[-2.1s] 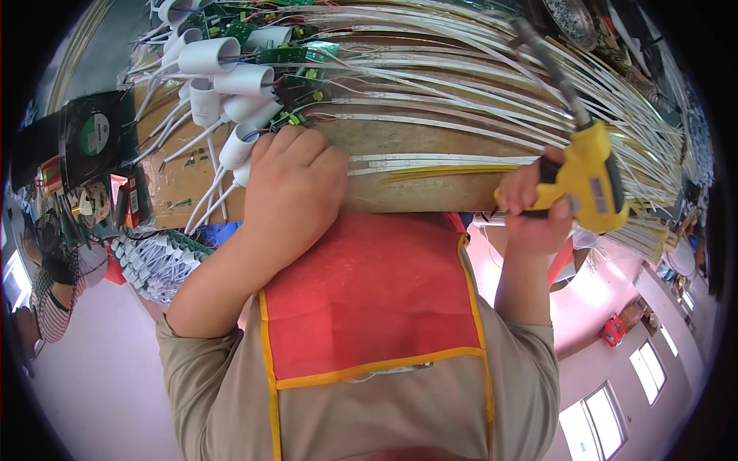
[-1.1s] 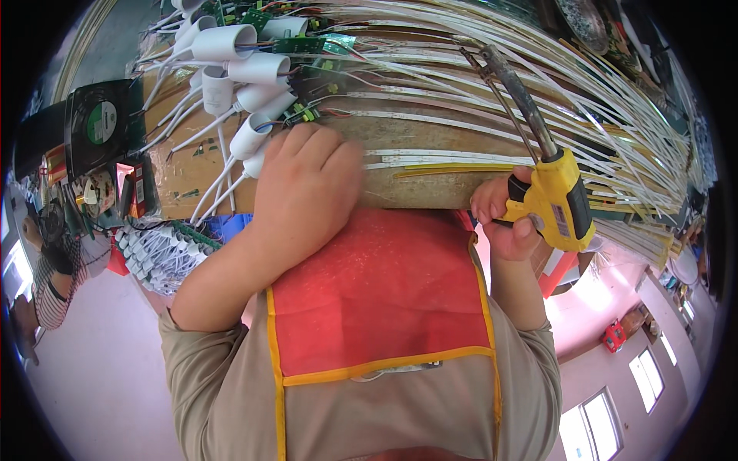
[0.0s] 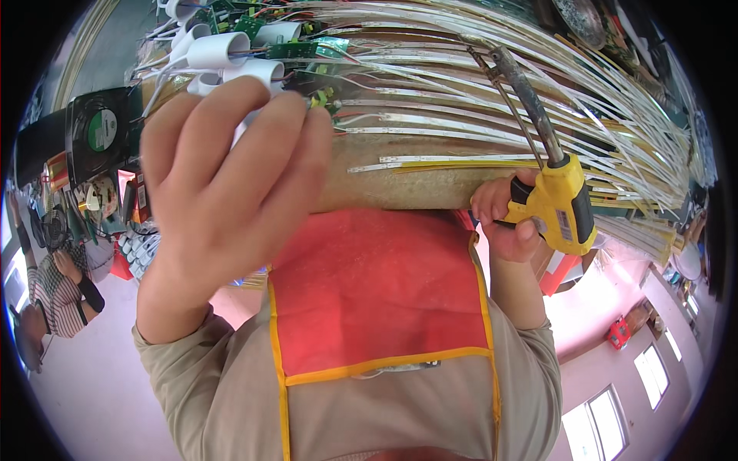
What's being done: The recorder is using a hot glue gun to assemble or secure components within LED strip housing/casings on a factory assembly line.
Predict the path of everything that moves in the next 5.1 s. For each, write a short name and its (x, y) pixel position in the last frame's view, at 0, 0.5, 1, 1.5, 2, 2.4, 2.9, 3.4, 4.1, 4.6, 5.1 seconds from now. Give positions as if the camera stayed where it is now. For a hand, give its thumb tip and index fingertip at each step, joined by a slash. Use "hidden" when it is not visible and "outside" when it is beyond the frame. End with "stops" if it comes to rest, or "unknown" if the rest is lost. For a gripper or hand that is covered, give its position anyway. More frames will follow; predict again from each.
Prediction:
yellow soldering gun: (559, 190) (557, 190) (545, 179) (544, 177) (546, 176) (545, 179) (516, 219) (497, 237) (484, 238) (481, 235) (489, 240)
white end cap with driver board: hidden hidden hidden hidden hidden (254, 208) (243, 174) hidden hidden hidden hidden
left hand: (287, 151)/(313, 107) (274, 122)/(289, 90) outside unknown
right hand: (529, 233)/(515, 161) (526, 236)/(510, 164) (518, 228)/(503, 156) (515, 226)/(501, 153) (517, 228)/(502, 154) (516, 231)/(499, 154) (487, 262)/(477, 227) (471, 271)/(475, 263) (463, 278)/(466, 258) (463, 273)/(465, 256) (466, 277)/(469, 263)

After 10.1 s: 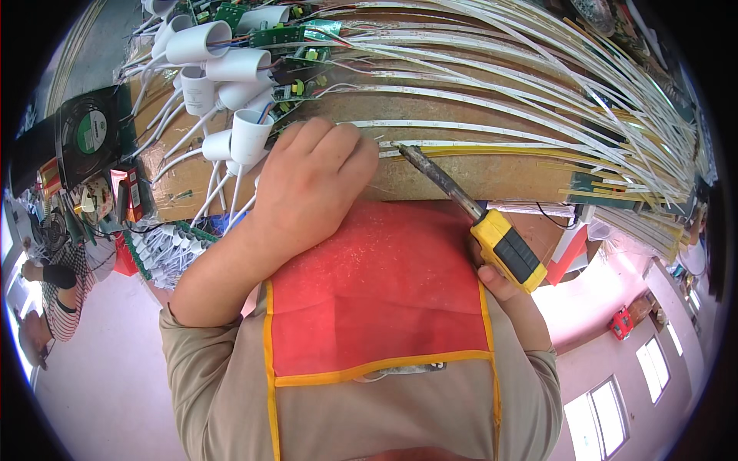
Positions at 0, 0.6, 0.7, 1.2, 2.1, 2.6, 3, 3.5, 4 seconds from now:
yellow soldering gun: (494, 230) (490, 226) (491, 226) (490, 226) (492, 232) (488, 226) (497, 231) (568, 209) (575, 206)
left hand: (351, 166)/(369, 147) (347, 159)/(368, 138) (344, 157)/(365, 135) (355, 152)/(371, 137) (359, 147)/(369, 137) (360, 146)/(370, 136) unknown
right hand: (469, 267)/(474, 261) (469, 265)/(470, 252) (469, 264)/(471, 250) (470, 263)/(470, 243) (466, 270)/(470, 246) (466, 264)/(469, 246) (469, 267)/(472, 252) (526, 248)/(530, 174) (534, 238)/(541, 166)

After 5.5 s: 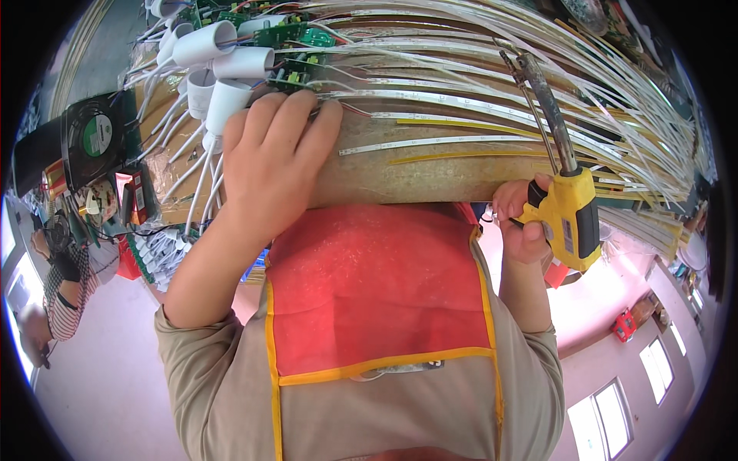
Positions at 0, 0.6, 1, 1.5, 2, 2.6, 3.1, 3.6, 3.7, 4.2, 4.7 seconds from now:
long white LED strip: (438, 141) (455, 140) (469, 155) (463, 151) (470, 152) (462, 165) (453, 157) stops
left hand: (314, 142)/(332, 104) (390, 153)/(404, 130) (385, 170)/(396, 160) (355, 177)/(374, 162) (391, 173)/(396, 162) (368, 172)/(371, 164) (368, 169)/(366, 152) (349, 182)/(345, 140) (347, 179)/(342, 136) (349, 194)/(360, 148) (347, 200)/(361, 152)

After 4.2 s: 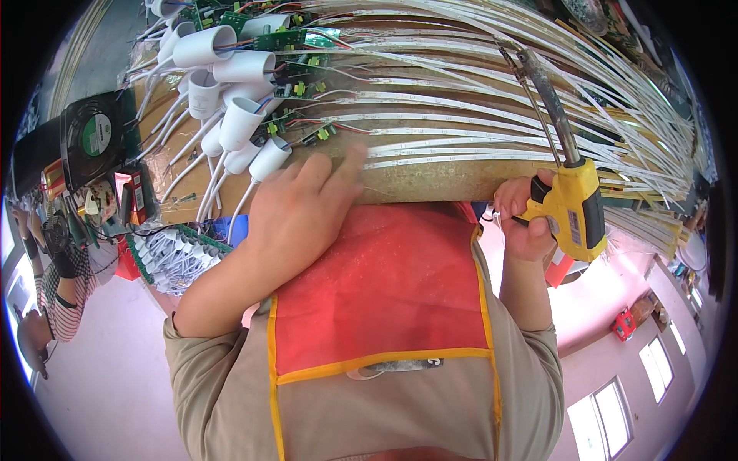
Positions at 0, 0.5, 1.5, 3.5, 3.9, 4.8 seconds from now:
yellow soldering gun: (575, 195) (575, 194) (574, 194) (557, 178) (558, 177) (548, 187)
white end cap with driver board: hidden hidden hidden (42, 127) (240, 191) (235, 181)
left hand: (350, 193)/(363, 147) (349, 199)/(363, 150) (360, 205)/(366, 141) unknown

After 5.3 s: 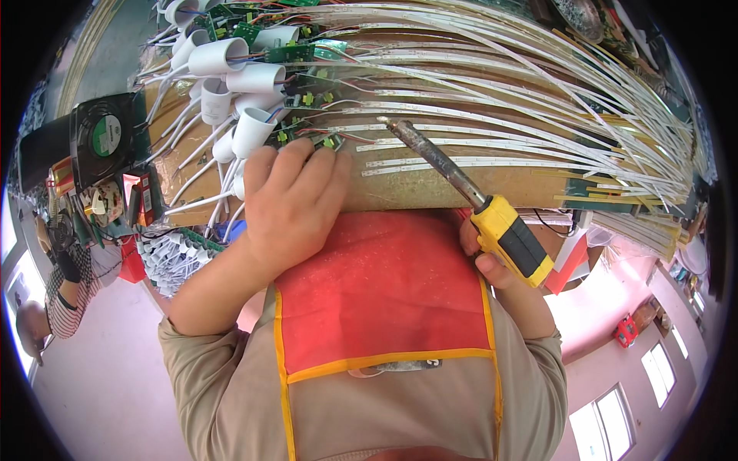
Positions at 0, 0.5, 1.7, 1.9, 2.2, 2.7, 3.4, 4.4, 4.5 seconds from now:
yellow soldering gun: (499, 222) (496, 219) (473, 216) (473, 216) (474, 214) (480, 217) (482, 217) (471, 210) (471, 210)
white end cap with driver board: (241, 183) (278, 165) (241, 167) stops
left hand: (331, 188)/(345, 155) (336, 195)/(354, 177) (330, 162)/(348, 148) (331, 162)/(348, 147) (331, 161)/(351, 145) (336, 165)/(347, 146) stops
right hand: (468, 260)/(476, 254) (464, 256)/(475, 254) (458, 257)/(460, 227) (461, 255)/(457, 229) (459, 252)/(460, 241) (462, 255)/(469, 254) (465, 255)/(473, 256) (459, 251)/(458, 236) (459, 250)/(458, 236)

